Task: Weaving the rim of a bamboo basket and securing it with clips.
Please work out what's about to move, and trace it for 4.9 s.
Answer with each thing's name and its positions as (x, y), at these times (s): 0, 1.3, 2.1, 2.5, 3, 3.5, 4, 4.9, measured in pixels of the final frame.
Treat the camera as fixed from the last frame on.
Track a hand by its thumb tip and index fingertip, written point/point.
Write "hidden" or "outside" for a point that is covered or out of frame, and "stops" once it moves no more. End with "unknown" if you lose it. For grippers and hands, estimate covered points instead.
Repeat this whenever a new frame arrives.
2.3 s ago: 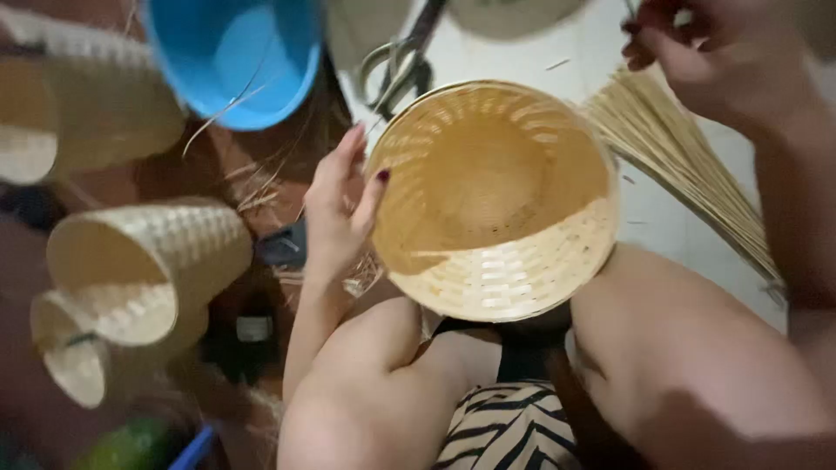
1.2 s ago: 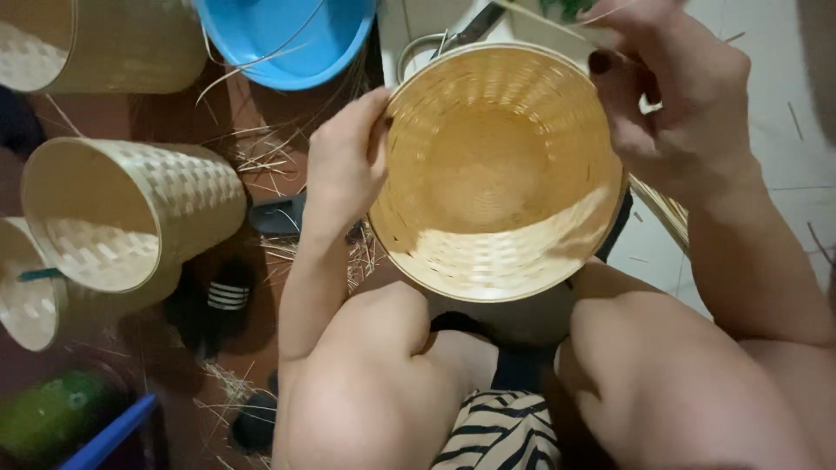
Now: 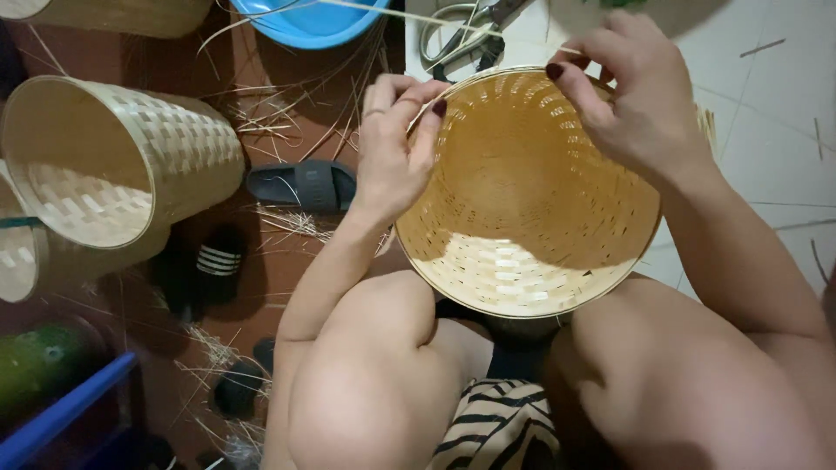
round woven bamboo basket: (528, 192) (531, 189) (533, 191) (535, 193) (537, 175) (540, 175) (541, 186) (541, 183)
long thin bamboo strip: (438, 21) (456, 100) (467, 42) (469, 33) (474, 65) (479, 100) (488, 16) (474, 92)
left hand: (430, 114)/(443, 88) (439, 111)/(477, 76) (438, 116)/(482, 79) (435, 124)/(482, 82) (413, 137)/(453, 74) (407, 128)/(452, 70) (418, 129)/(460, 83) (421, 130)/(453, 81)
right hand: (561, 74)/(569, 73) (584, 76)/(590, 81) (580, 86)/(598, 82) (590, 79)/(601, 79) (611, 73)/(613, 71) (615, 74)/(619, 75) (613, 73)/(616, 72) (613, 76)/(616, 80)

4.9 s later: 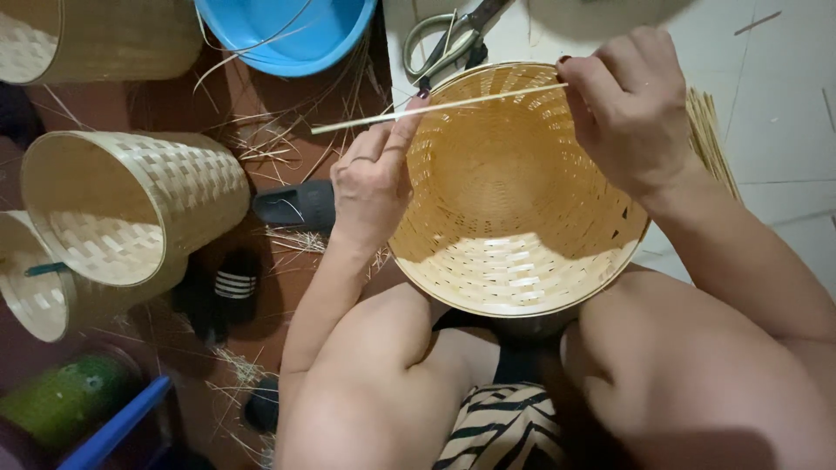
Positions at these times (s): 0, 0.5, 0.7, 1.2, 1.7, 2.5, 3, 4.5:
round woven bamboo basket: (519, 189) (518, 190) (507, 190) (494, 221) (496, 208) stops
long thin bamboo strip: (441, 107) (446, 115) (437, 75) (601, 63) (478, 96) (289, 77) hidden (498, 76)
left hand: (395, 149)/(416, 101) (390, 147)/(421, 97) (390, 141)/(416, 89) (396, 161)/(407, 100) (369, 153)/(370, 132) (80, 231)/(100, 226) (310, 155)/(298, 113) (409, 142)/(413, 104)
right hand: (577, 77)/(578, 81) (574, 78)/(575, 80) (561, 95)/(565, 69) (402, 170)/(419, 172) (614, 43)/(607, 47) unknown

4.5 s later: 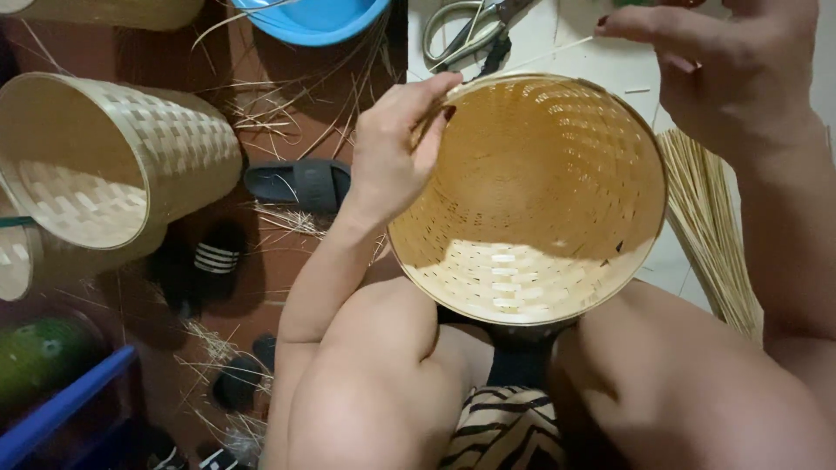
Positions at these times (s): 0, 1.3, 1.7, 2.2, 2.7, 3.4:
long thin bamboo strip: (549, 55) (547, 59) (534, 61) (527, 68) (529, 62) (521, 75)
left hand: (441, 116)/(452, 75) (462, 123)/(463, 82) (458, 102)/(467, 90) (454, 104)/(460, 93) (453, 112)/(449, 86) (439, 132)/(463, 94)
right hand: (685, 33)/(627, 39) (675, 14)/(623, 31) (657, 14)/(602, 30) (642, 41)/(586, 54) (626, 45)/(594, 44) (615, 72)/(578, 76)

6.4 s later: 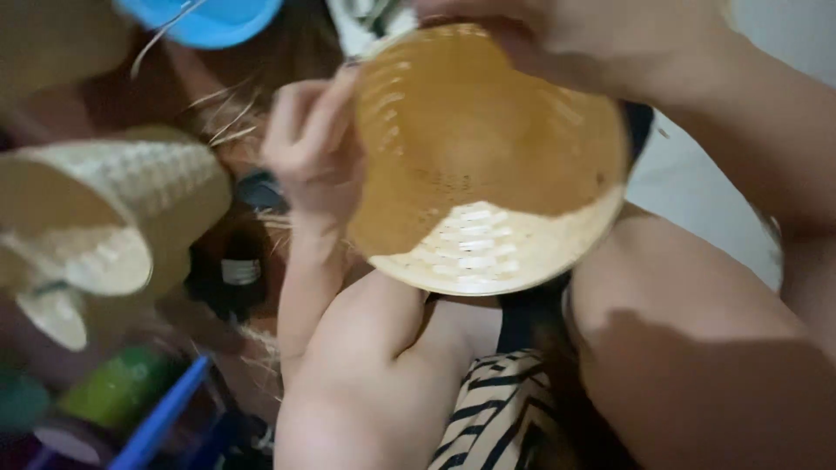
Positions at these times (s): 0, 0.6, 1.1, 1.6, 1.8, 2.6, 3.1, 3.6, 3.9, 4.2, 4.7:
round woven bamboo basket: (486, 159) (473, 164) (488, 149) (488, 153) (477, 158) (472, 173) stops
long thin bamboo strip: hidden (421, 39) (440, 50) (459, 79) (452, 83) (480, 58) (478, 54) (451, 67) (422, 43) (409, 55) (409, 59)
left hand: (341, 108)/(347, 70) (356, 127)/(346, 95) (361, 106)/(347, 95) (360, 111)/(352, 96) (361, 112)/(352, 94) (368, 116)/(355, 96) (370, 122)/(356, 98) (365, 121)/(351, 98) stops

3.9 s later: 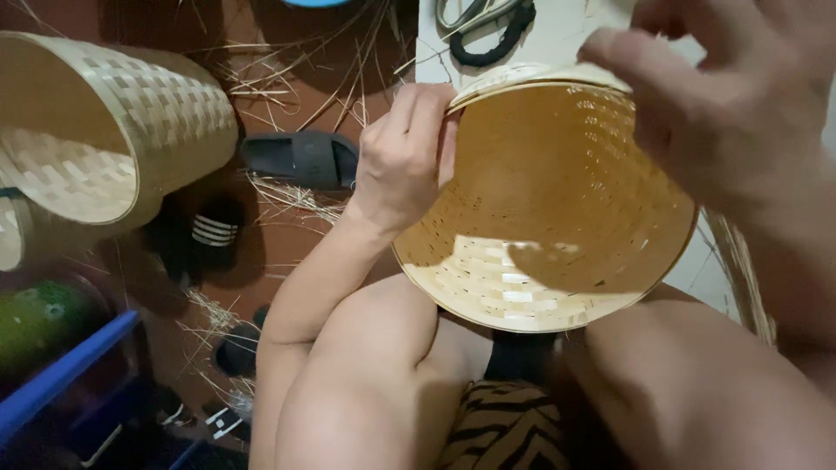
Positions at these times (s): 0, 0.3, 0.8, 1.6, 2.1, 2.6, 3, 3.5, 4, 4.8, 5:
round woven bamboo basket: (543, 200) (544, 199) (544, 201) (545, 203) (545, 202) (545, 203) (545, 202) (550, 202) (546, 197) (548, 173) (558, 168)
long thin bamboo strip: (562, 68) (530, 73) (530, 76) (536, 78) (531, 78) (518, 85) (500, 88) (567, 75) (543, 66) (533, 33) (540, 11)
left hand: (450, 117)/(451, 96) (450, 120)/(451, 96) (451, 121)/(452, 97) (452, 120)/(450, 98) (452, 123)/(452, 96) (455, 122)/(455, 90) (447, 124)/(475, 92) (439, 125)/(462, 101) (424, 133)/(462, 86) (429, 153)/(435, 78) (427, 144)/(440, 70)
right hand: (636, 40)/(598, 55) (654, 47)/(589, 54) (633, 42)/(585, 57) (647, 58)/(594, 57) (648, 65)/(578, 58) (634, 87)/(561, 80) (605, 84)/(543, 92) (666, 85)/(618, 77) (622, 82)/(578, 75) (618, 43)/(580, 43) (589, 29)/(563, 29)

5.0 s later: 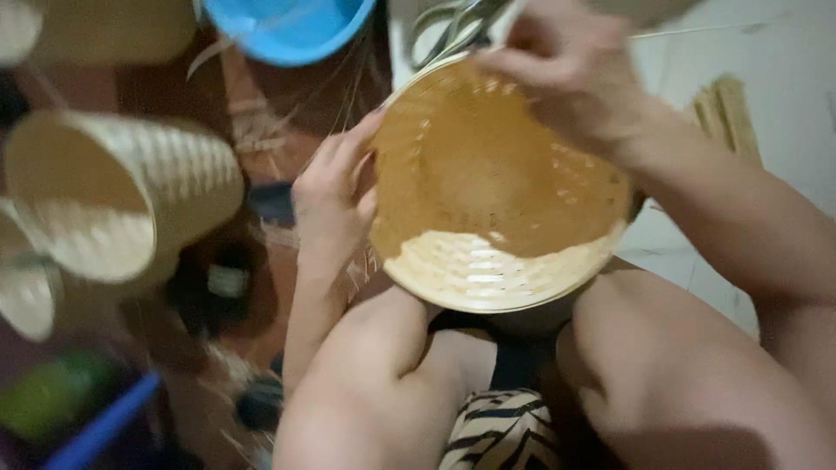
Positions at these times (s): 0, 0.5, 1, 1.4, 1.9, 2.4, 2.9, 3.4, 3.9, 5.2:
round woven bamboo basket: (502, 180) (484, 209) (489, 207) (482, 201) (478, 208) (472, 209) (472, 211) (472, 208) (474, 208) (489, 201)
long thin bamboo strip: (460, 56) outside (533, 34) (497, 47) (511, 13) (404, 77) (406, 77) (408, 78) (436, 95) (439, 82)
green plastic clip: hidden hidden hidden (690, 86) (384, 117) (403, 116) (387, 100) (379, 122) stops
left hand: (388, 174)/(385, 111) (360, 165)/(384, 104) (365, 168)/(387, 111) (390, 176)/(392, 111) (383, 179)/(390, 123) (385, 174)/(380, 115) (374, 172)/(379, 140) (378, 172)/(376, 146) (377, 161)/(363, 126) (381, 164)/(396, 123)
right hand: (505, 64)/(482, 67) (540, 142)/(512, 109) unknown

